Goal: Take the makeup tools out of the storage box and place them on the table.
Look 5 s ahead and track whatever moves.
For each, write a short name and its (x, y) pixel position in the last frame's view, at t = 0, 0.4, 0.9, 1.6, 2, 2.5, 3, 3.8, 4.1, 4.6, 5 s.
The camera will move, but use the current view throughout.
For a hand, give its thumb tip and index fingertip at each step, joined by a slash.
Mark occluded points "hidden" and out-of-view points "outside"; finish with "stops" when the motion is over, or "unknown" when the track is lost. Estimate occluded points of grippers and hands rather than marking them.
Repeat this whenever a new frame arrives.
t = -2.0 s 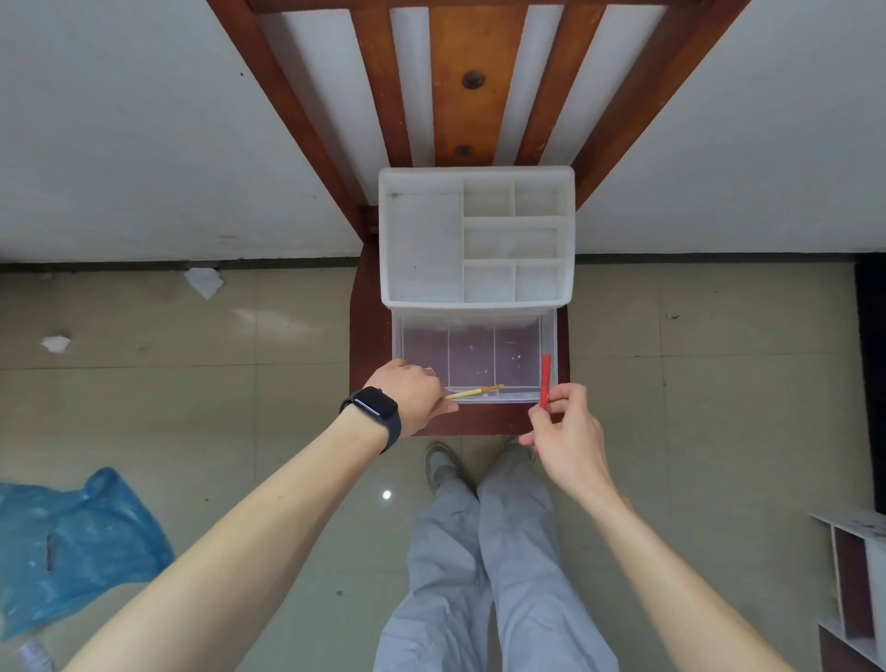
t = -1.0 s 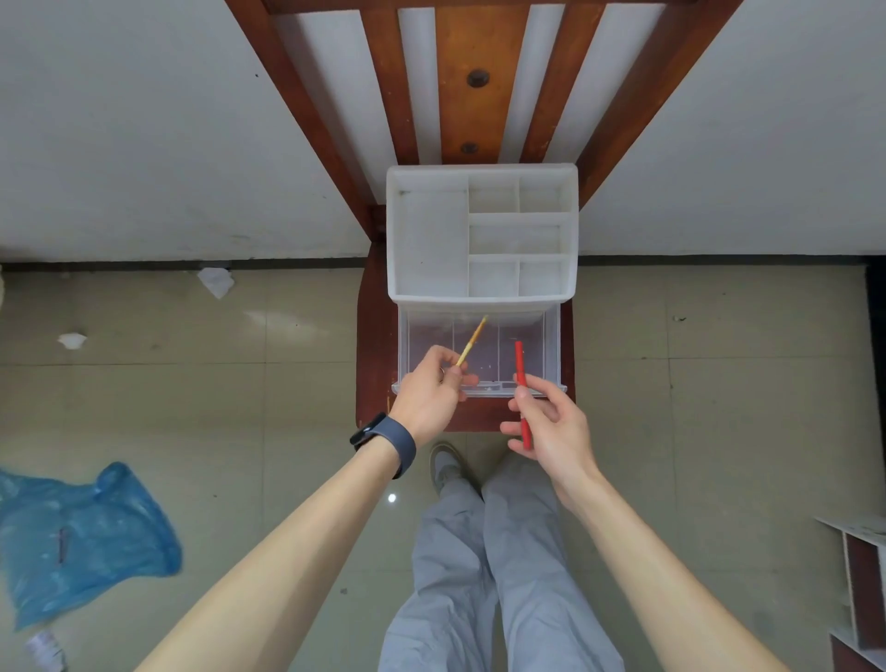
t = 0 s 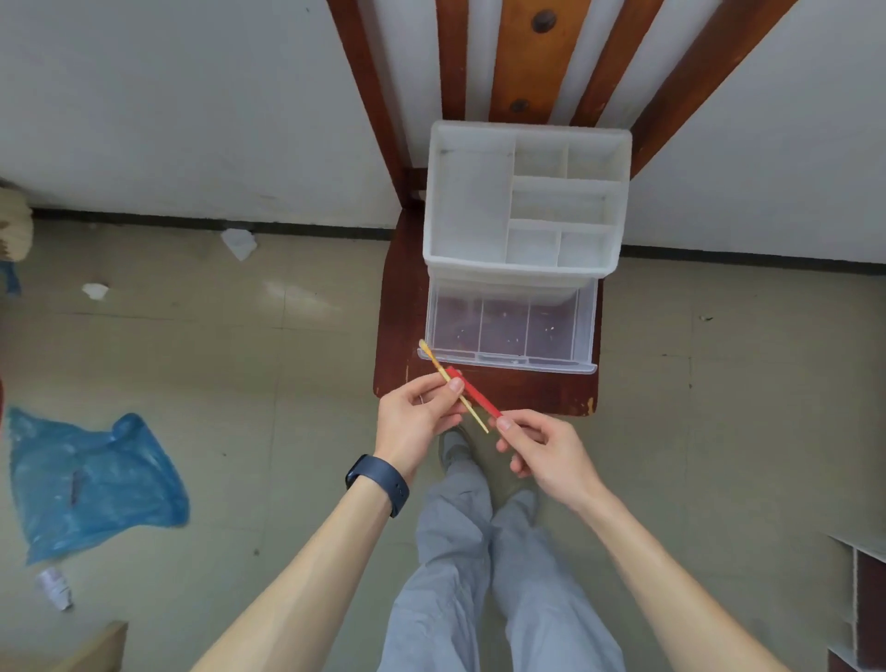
thin yellow makeup brush: (453, 384) (405, 424) (434, 388) (434, 391) (434, 391) (434, 391) (434, 391) (432, 375) (437, 367) (444, 431) (420, 612)
red eyeliner pen: (479, 399) (511, 418) (542, 396) (543, 406) (547, 396) (547, 396) (547, 396) (546, 379) (536, 373) (555, 475) outside
clear plastic storage drawer: (509, 327) (509, 327) (509, 327) (509, 327) (509, 327) (518, 296) (516, 284) (507, 279) stops
left hand: (459, 382)/(459, 379) (411, 413)/(409, 411) (436, 380)/(418, 376) (415, 394)/(403, 379) (413, 310)/(404, 250) (444, 307)/(448, 254) (439, 309)/(449, 255) (440, 373)/(418, 366) (433, 371)/(429, 375) (437, 437)/(438, 443) (411, 585)/(416, 590)
right hand: (502, 420)/(491, 423) (527, 429)/(526, 428) (541, 400)/(554, 397) (536, 413)/(548, 409) (508, 395)/(520, 376) (512, 332)/(518, 312) (514, 302)/(516, 274) (539, 390)/(559, 389) (539, 387)/(548, 388) (554, 469)/(555, 473) (572, 561)/(565, 566)

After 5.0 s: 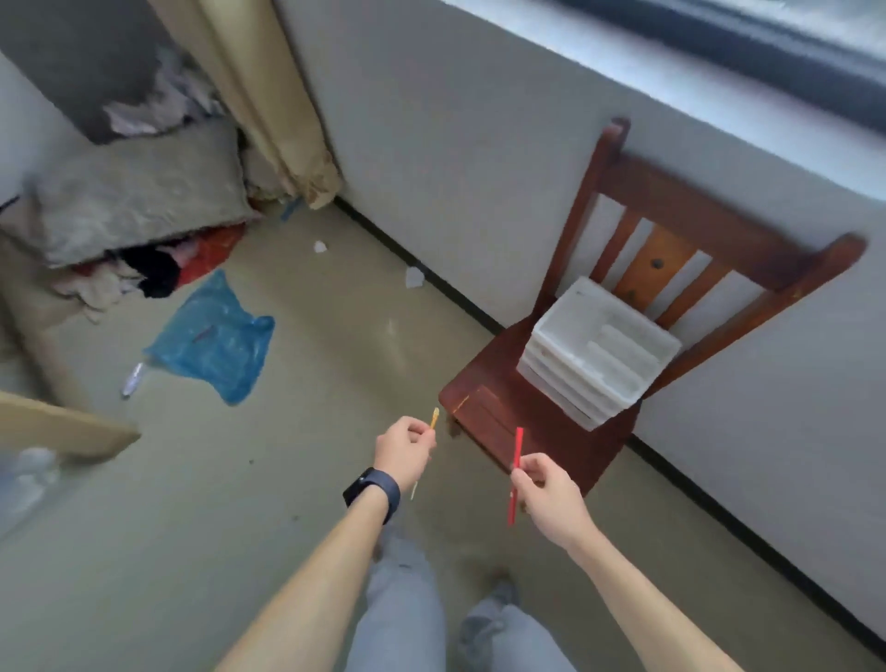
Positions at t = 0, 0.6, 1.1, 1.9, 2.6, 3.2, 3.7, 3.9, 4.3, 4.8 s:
thin yellow makeup brush: (426, 446) outside hidden hidden hidden hidden hidden hidden hidden hidden
red eyeliner pen: (515, 475) outside hidden hidden hidden hidden hidden hidden hidden hidden
left hand: (429, 436)/(431, 437) outside unknown
right hand: (517, 475)/(511, 474) outside unknown

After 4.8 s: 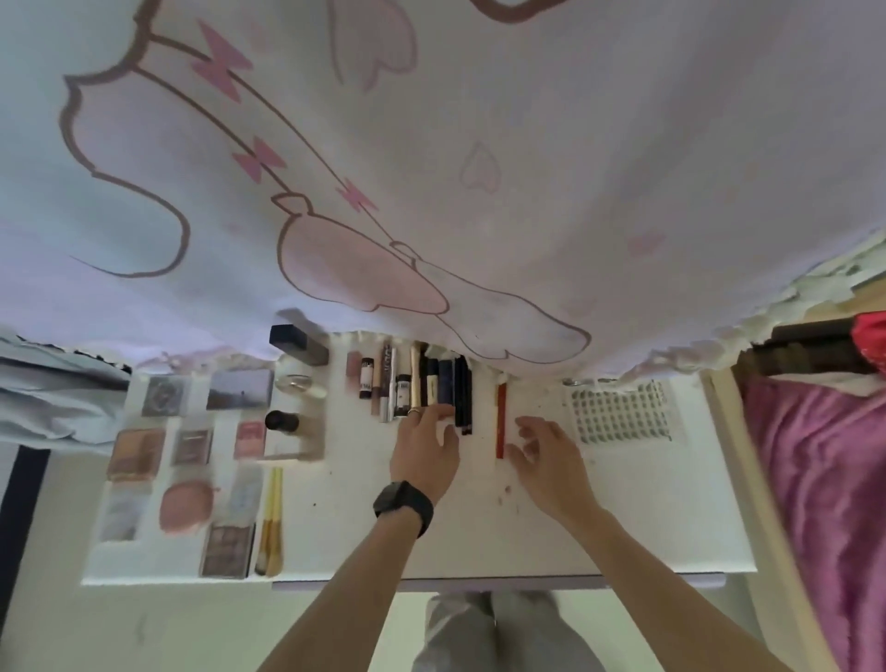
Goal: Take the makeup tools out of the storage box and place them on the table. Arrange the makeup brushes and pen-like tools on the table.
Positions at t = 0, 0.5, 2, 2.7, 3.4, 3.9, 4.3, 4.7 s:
red eyeliner pen: (501, 421) (488, 410) (479, 408) stops
clear false eyelash case: (620, 413) (620, 413) (620, 413) (585, 452) (613, 471) (612, 478) (606, 484) (579, 474)
left hand: (449, 425)/(453, 405) (446, 439)/(440, 394) (536, 504)/(540, 463) (574, 522)/(563, 483) (584, 546)/(578, 506) (586, 564)/(587, 513) (582, 569)/(584, 520) (568, 570)/(565, 498)
right hand: (509, 446)/(516, 423) (483, 446)/(487, 419) (627, 532)/(627, 503) (631, 530)/(679, 491) (621, 540)/(651, 490) (604, 551)/(641, 481) (606, 552)/(617, 493) (595, 535)/(608, 500)

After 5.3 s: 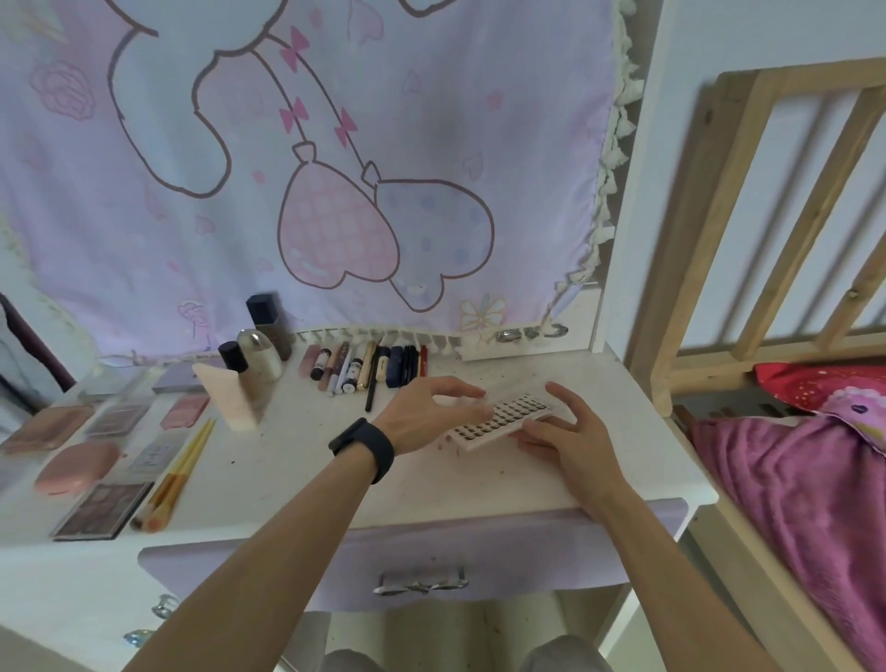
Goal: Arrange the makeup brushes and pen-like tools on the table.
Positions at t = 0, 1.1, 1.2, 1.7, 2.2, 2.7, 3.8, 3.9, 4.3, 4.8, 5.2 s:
red eyeliner pen: (424, 362) (424, 362) (424, 362) (424, 362) (424, 362) (424, 362) (424, 362) (424, 362) (430, 376) (430, 387) (430, 387)
clear false eyelash case: (498, 418) (548, 405) (555, 407) (570, 405) (573, 403) (581, 391) (577, 391) (577, 391) (577, 391) (572, 388) (591, 389)
left hand: (493, 406)/(488, 394) (484, 344)/(490, 338) (498, 342)/(508, 337) (515, 354)/(498, 348) (551, 429)/(530, 378) (572, 426)/(535, 364) (465, 412)/(462, 379) (450, 408)/(442, 376) (445, 412)/(432, 399) (535, 420)/(529, 376) (579, 420)/(574, 355)
right hand: (523, 423)/(540, 385) (590, 421)/(607, 401) (598, 421)/(613, 406) (609, 430)/(628, 405) (616, 430)/(632, 409) (638, 416)/(641, 403) (575, 441)/(572, 429) (537, 442)/(536, 430) (522, 447)/(525, 426) (576, 439)/(595, 406) (612, 420)/(656, 380)

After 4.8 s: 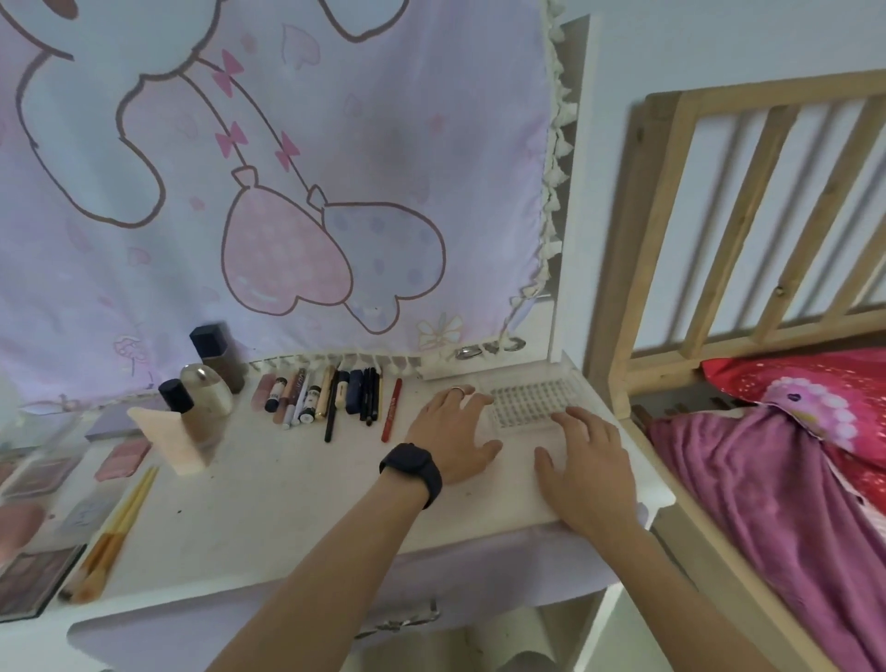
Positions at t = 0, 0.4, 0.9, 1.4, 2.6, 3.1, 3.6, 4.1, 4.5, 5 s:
red eyeliner pen: (392, 410) (392, 410) (392, 410) (392, 410) (398, 404) (399, 466) (408, 501) (370, 502) (432, 424) (453, 409)
small red pen cap: hidden hidden hidden hidden hidden hidden hidden (534, 482) (516, 425) (500, 416)
clear false eyelash case: (533, 402) (552, 400) (545, 404) stops
left hand: (498, 437)/(491, 392) (542, 432)/(534, 367) (496, 347)/(488, 348) (494, 337)/(487, 339) (403, 438)/(402, 432) (350, 481)/(362, 456) (352, 536)/(375, 500) (344, 506)/(354, 501) (436, 426)/(434, 424) (452, 392)/(443, 405)
right hand: (540, 453)/(556, 417) (573, 430)/(612, 388) (586, 421)/(607, 398) (592, 427)/(599, 411) (482, 479)/(476, 462) (466, 474)/(468, 451) (426, 506)/(417, 509) (538, 488)/(535, 475) (515, 428)/(511, 423) (463, 391)/(469, 392)

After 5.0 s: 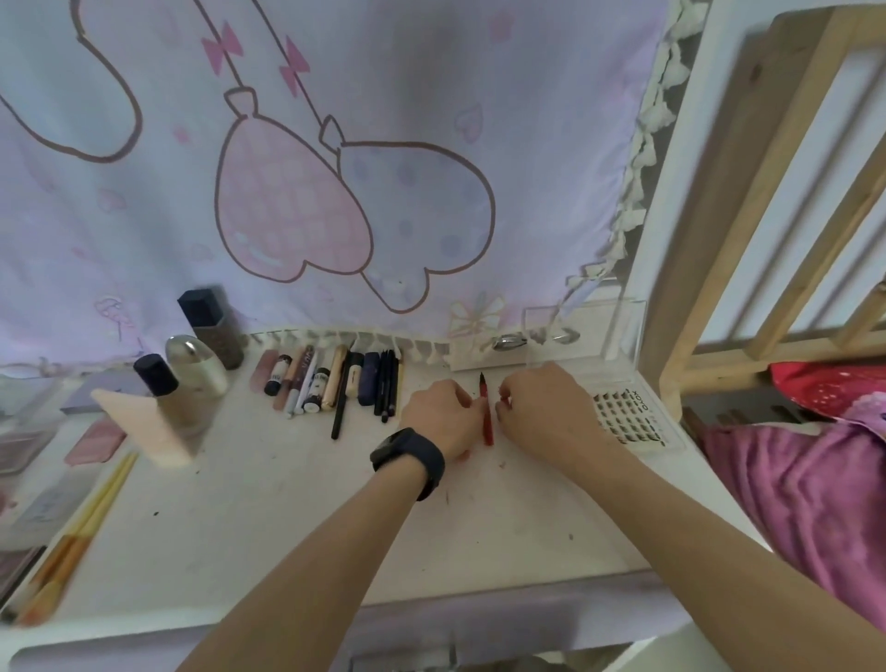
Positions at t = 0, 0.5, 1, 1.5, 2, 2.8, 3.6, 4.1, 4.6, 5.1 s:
thin yellow makeup brush: (400, 384) (400, 384) (400, 384) (400, 384) (400, 384) hidden (413, 428) (298, 525) (128, 577) hidden
red eyeliner pen: (486, 412) (500, 405) (512, 400) (517, 400) stops
small red pen cap: (547, 429) (528, 416) stops
left hand: (486, 392)/(474, 406) (503, 430)/(500, 419) (522, 422)/(530, 404) (529, 423)/(528, 406) (529, 428)/(524, 412) (424, 431)/(417, 422) (397, 450)/(374, 457) (256, 552)/(252, 552) (9, 612)/(40, 571) (56, 628)/(79, 563)
right hand: (499, 391)/(505, 391) (582, 507)/(582, 497) (585, 510)/(582, 495) (586, 511)/(583, 494) (584, 512)/(581, 495) (518, 530)/(519, 504) (521, 534)/(522, 504) (348, 550)/(336, 498) (91, 555)/(116, 568) (141, 576)/(142, 561)

